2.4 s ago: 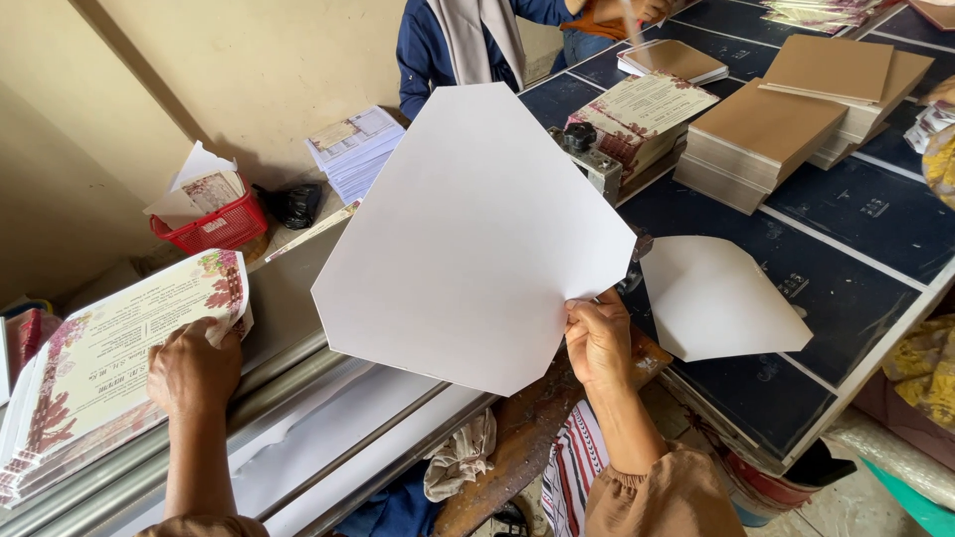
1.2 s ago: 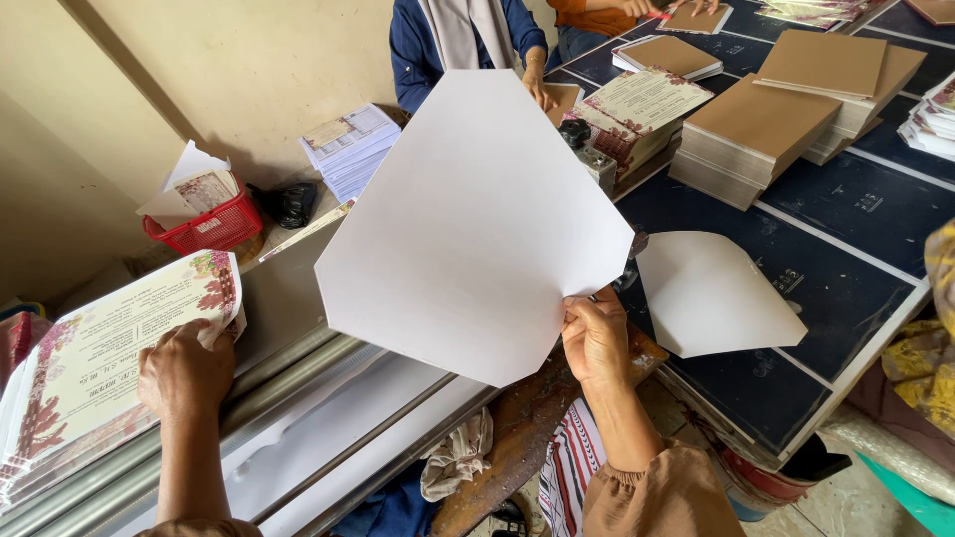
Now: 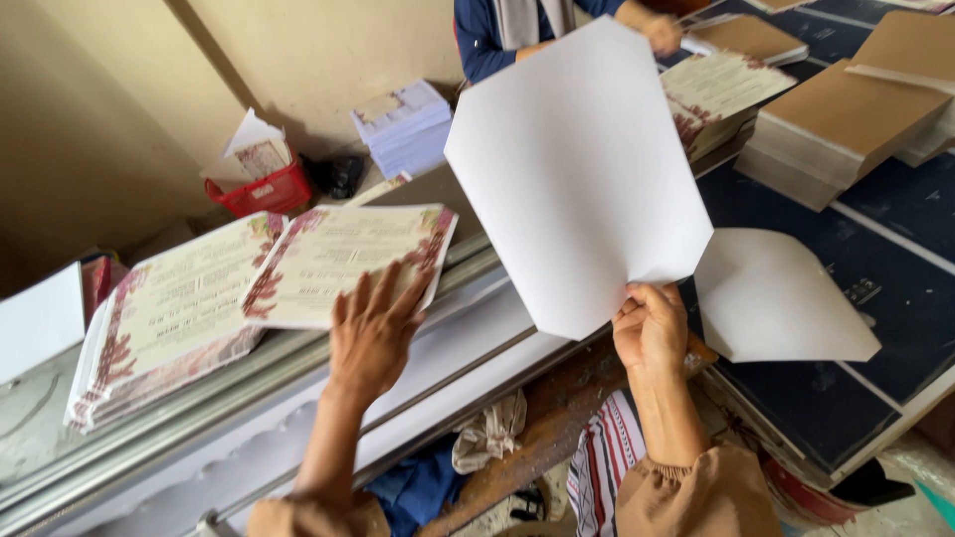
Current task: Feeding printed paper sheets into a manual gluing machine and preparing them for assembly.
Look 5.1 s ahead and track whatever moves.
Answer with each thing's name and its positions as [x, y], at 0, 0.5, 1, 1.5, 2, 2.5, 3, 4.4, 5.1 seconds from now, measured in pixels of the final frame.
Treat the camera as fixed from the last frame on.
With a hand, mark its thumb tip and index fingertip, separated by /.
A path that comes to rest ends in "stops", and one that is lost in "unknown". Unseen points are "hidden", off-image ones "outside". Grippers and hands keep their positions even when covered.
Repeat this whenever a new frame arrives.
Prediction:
floral printed paper sheet with cut corners: [579, 179] [577, 181] [568, 182] [572, 180] [573, 180] [555, 183] stops
floral printed paper sheet with cut corners: [352, 265] [390, 251] [381, 259] [378, 262] [314, 219] [219, 257] [228, 288] [242, 282] [242, 281]
left hand: [420, 315]/[430, 271] [475, 299]/[479, 253] [459, 307]/[471, 258] [454, 320]/[465, 270] [279, 270]/[307, 231] [241, 259]/[254, 234] [311, 275]/[311, 244] [326, 272]/[331, 246] [326, 271]/[332, 244]
right hand: [632, 291]/[651, 281] [631, 289]/[652, 278] [620, 291]/[644, 283] [621, 289]/[640, 281] [622, 290]/[643, 284] [617, 292]/[635, 285] [617, 293]/[633, 284] [614, 295]/[631, 290] [613, 295]/[627, 291]

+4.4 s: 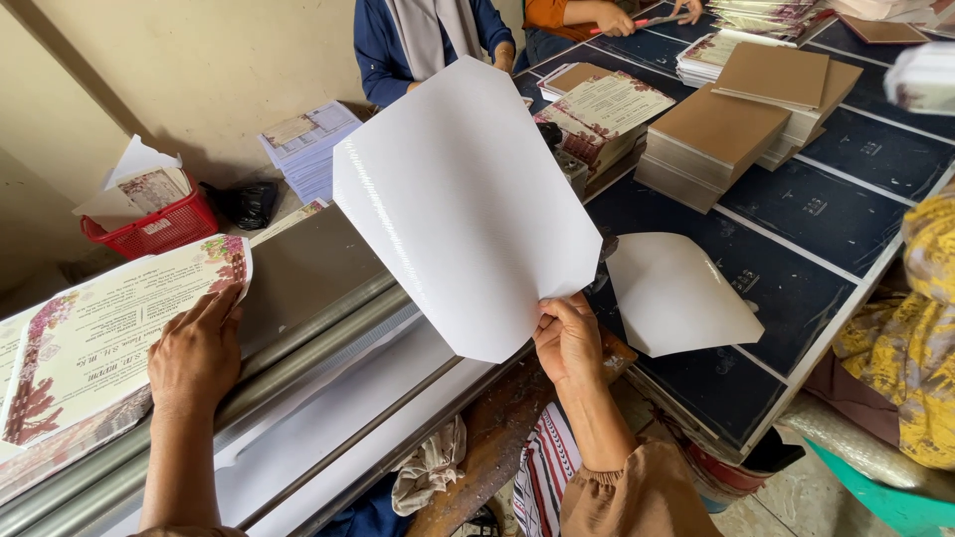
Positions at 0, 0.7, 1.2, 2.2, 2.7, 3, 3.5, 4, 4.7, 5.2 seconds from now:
floral printed paper sheet with cut corners: [467, 207] [468, 206] [477, 203] [705, 246] [688, 296] stops
floral printed paper sheet with cut corners: [127, 334] [127, 333] [126, 333] [125, 331] [129, 331] [152, 319] [164, 319] [163, 318] [214, 293] [344, 329]
left hand: [233, 312]/[237, 282] [233, 310]/[238, 280] [235, 310]/[239, 280] [235, 312]/[238, 279] [238, 313]/[238, 282] [259, 308]/[255, 279] [217, 300]/[187, 296] [213, 306]/[191, 314] [272, 311]/[251, 307] [290, 307]/[290, 300]
right hand: [540, 304]/[555, 298] [539, 305]/[552, 299] [544, 303]/[558, 291] [678, 332]/[696, 332] [722, 319]/[731, 334] [540, 312]/[558, 289] [448, 312]/[459, 287] [440, 334]/[447, 315] [414, 348]/[423, 328] [433, 341]/[419, 339]

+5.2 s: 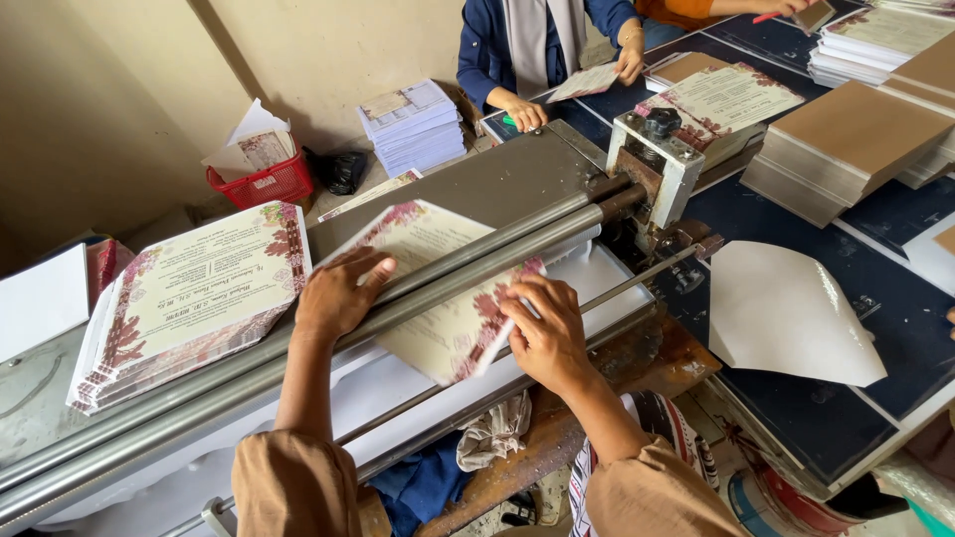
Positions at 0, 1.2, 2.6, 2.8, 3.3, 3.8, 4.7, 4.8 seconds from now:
floral printed paper sheet with cut corners: [436, 289] [553, 201] [529, 210] [530, 211] [591, 188] [792, 272] [792, 309] [792, 309]
floral printed paper sheet with cut corners: [206, 283] [220, 282] [358, 229] [355, 227] [377, 222] stops
left hand: [391, 261]/[388, 257] [289, 282]/[279, 293] [383, 270]/[395, 256] [385, 271]/[390, 257] [423, 249]/[402, 239] [420, 251]/[400, 241] [406, 255]/[385, 248] [400, 256]/[379, 248]
right hand: [516, 314]/[505, 309] [631, 285]/[650, 269] [617, 289]/[636, 275] [619, 289]/[638, 273] [654, 283]/[679, 264] [774, 348]/[792, 359] [601, 250]/[646, 223] [546, 249]/[584, 221]

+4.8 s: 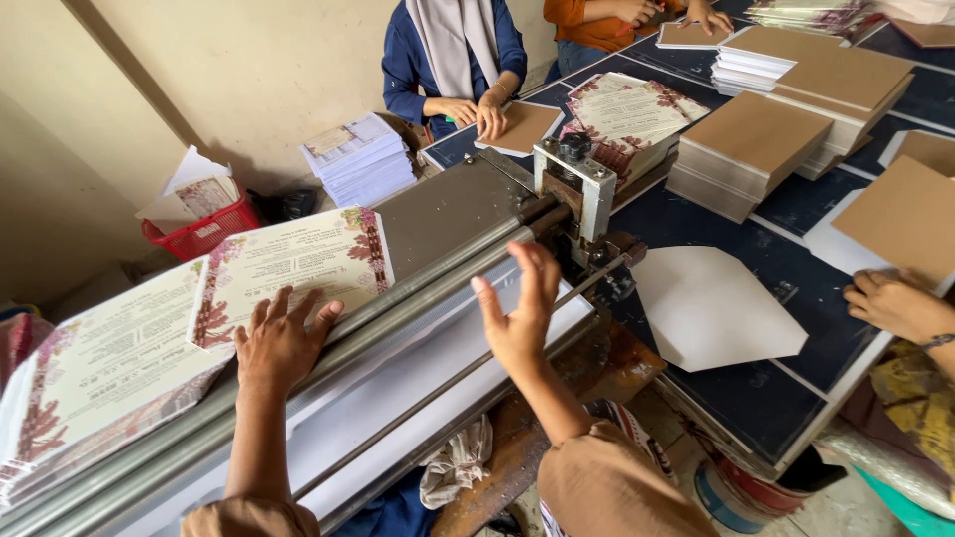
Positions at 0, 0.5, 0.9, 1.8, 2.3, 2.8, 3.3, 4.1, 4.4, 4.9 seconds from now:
floral printed paper sheet with cut corners: [291, 276] [292, 276] [292, 277] [292, 277] [293, 276] [367, 298] [443, 332] [711, 294] stops
floral printed paper sheet with cut corners: [119, 355] [119, 355] [119, 355] [119, 355] [119, 355] [119, 355] [119, 355] [134, 345] [175, 327] [358, 272]
left hand: [337, 297]/[318, 291] [328, 298]/[309, 292] [328, 297]/[309, 292] [330, 297]/[311, 291] [331, 299]/[312, 292] [331, 308]/[342, 309] [281, 320]/[235, 293] [218, 330]/[201, 319] [266, 315]/[262, 285] [442, 302]/[440, 262]
right hand: [477, 275]/[509, 244] [472, 304]/[495, 269] [468, 310]/[483, 277] [468, 322]/[466, 306] [466, 326]/[463, 309] [460, 328]/[451, 308] [549, 318]/[546, 314] [723, 322]/[725, 346] [707, 306]/[722, 317] [646, 291]/[663, 286]

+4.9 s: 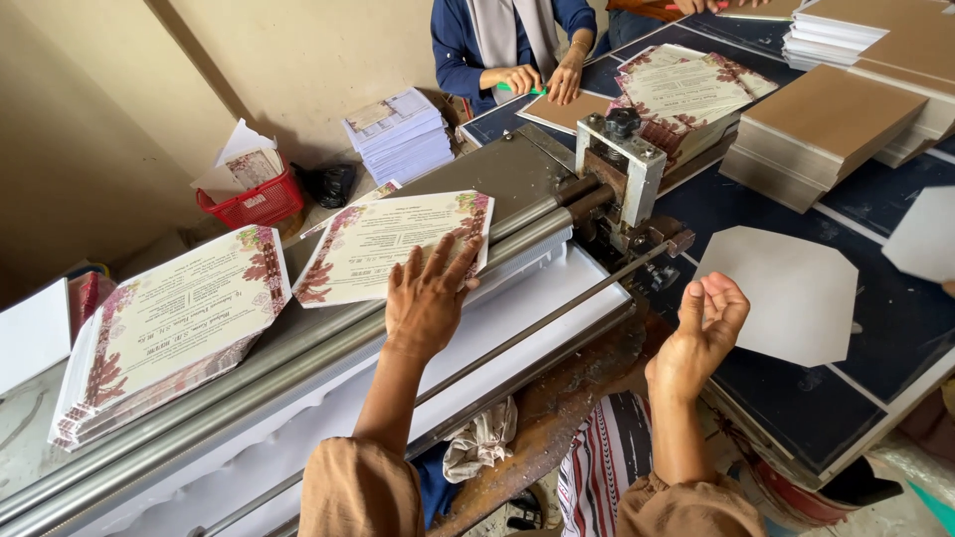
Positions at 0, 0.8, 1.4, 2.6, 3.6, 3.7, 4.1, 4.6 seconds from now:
floral printed paper sheet with cut corners: [394, 248] [240, 305] [310, 248] [309, 245] [487, 312] [525, 288] [667, 174] [557, 188]
floral printed paper sheet with cut corners: [185, 313] [185, 313] [185, 313] [185, 313] [185, 313] [185, 313] [237, 269] [228, 286]
left hand: [477, 282]/[477, 241] [86, 363]/[59, 369] [409, 253]/[378, 213] [356, 260]/[340, 250] [305, 297]/[261, 269] [306, 304]/[258, 267] [279, 304]/[255, 284] [297, 296]/[261, 282]
right hand: [697, 283]/[716, 278] [667, 286]/[678, 280] [584, 291]/[603, 272] [486, 282]/[500, 250] [618, 303]/[615, 285] [643, 284]/[659, 267] [682, 301]/[710, 292] [612, 308]/[627, 305]

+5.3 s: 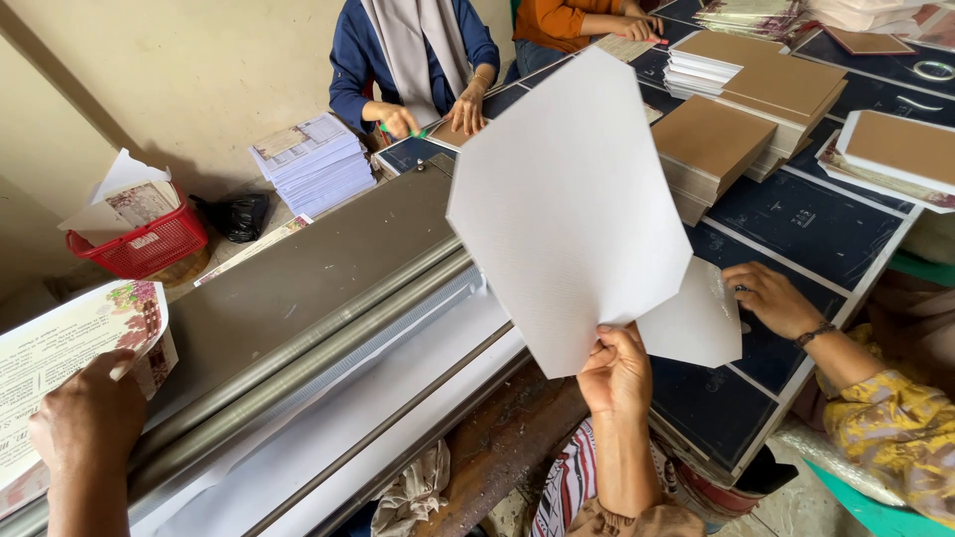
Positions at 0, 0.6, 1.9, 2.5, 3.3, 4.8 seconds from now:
floral printed paper sheet with cut corners: [570, 209] [682, 253] [669, 291] stops
floral printed paper sheet with cut corners: [72, 365] [75, 362] [251, 280] [253, 272] [272, 273] [457, 244]
floral printed paper sheet with cut corners: hidden hidden [56, 380] [56, 380] [56, 380] [35, 378]
left hand: [123, 373]/[130, 354] [139, 365]/[133, 349] [352, 302]/[344, 280] [292, 285]/[268, 281] [283, 300]/[274, 295] [131, 369]/[127, 354]
right hand: [595, 334]/[616, 323] [675, 339]/[695, 350] [593, 307]/[601, 301] [572, 315]/[581, 305] [400, 355]/[418, 319] [541, 317]/[562, 296]

